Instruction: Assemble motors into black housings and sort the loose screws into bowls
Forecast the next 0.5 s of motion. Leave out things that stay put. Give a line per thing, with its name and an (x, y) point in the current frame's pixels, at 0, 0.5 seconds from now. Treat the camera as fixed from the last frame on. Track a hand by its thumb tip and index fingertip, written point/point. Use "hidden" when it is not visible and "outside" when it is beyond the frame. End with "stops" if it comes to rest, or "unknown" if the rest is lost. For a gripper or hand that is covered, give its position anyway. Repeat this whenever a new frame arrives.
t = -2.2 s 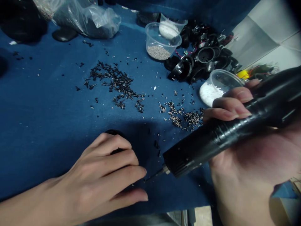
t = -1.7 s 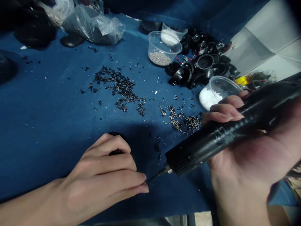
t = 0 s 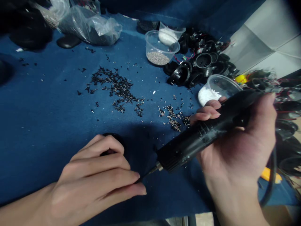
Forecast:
right hand: (275, 93)/(231, 101) (272, 91)/(237, 99)

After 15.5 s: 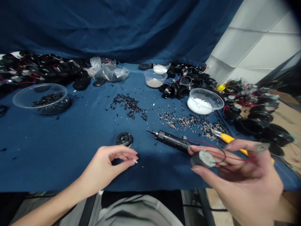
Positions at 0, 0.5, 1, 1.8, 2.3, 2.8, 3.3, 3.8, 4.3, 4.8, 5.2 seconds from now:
small silver motor with red wires: (203, 161) (173, 172) (167, 159) stops
small white plastic gear: (135, 161) (140, 174) (141, 151) hidden hidden (133, 152) stops
left hand: (136, 161)/(137, 158) (141, 182)/(137, 170) (142, 153)/(143, 152) (137, 134)/(142, 136) (134, 153)/(136, 154) (133, 147)/(136, 146) (128, 115)/(129, 117) (154, 101)/(158, 97) (155, 106)/(155, 99) (154, 109)/(151, 99) (151, 108)/(152, 100)
right hand: (193, 167)/(225, 153) (168, 180)/(174, 158) (178, 166)/(178, 144) (156, 163)/(151, 153) (166, 165)/(160, 158) (167, 166)/(159, 158) (171, 150)/(164, 146) (161, 117)/(164, 108) (167, 116)/(168, 108) (171, 113)/(168, 105) (173, 114)/(170, 106)

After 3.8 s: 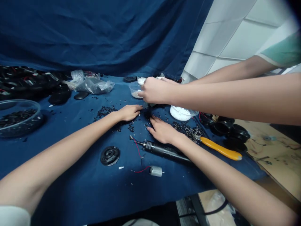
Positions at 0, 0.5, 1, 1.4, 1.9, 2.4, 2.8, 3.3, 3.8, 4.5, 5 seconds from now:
left hand: (140, 113)/(144, 108) (142, 117)/(141, 110) (140, 120)/(138, 110) (138, 119)/(138, 111) (136, 124)/(141, 122) (135, 126)/(140, 124) (138, 127)/(142, 125) (142, 127)/(148, 125) (144, 127)/(146, 125) (139, 119)/(135, 122) (144, 110)/(140, 122)
right hand: (148, 127)/(150, 118) (153, 126)/(154, 117) (157, 122)/(154, 115) (158, 123)/(155, 116) (159, 127)/(157, 124) (159, 128)/(151, 125) (158, 129)/(152, 128) (160, 124)/(155, 124) (157, 124)/(153, 125) (151, 125)/(152, 127) (147, 117)/(147, 119)

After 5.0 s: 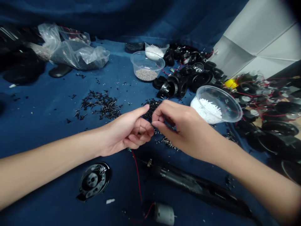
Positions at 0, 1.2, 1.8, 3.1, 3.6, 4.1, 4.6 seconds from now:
pinch of small screws: (146, 130) (157, 122) (148, 132) (143, 125) (147, 122) (152, 121) (151, 51)
left hand: (152, 108)/(144, 133) (161, 126)/(139, 134) (147, 133)/(139, 134) (152, 122)/(134, 130) (158, 108)/(151, 137) (155, 114)/(144, 138) (159, 43)/(155, 51)
right hand: (157, 123)/(156, 127) (160, 124)/(156, 129) (158, 131)/(158, 134) (167, 129)/(162, 129) (152, 127)/(148, 123) (162, 119)/(156, 119) (176, 120)/(171, 123)

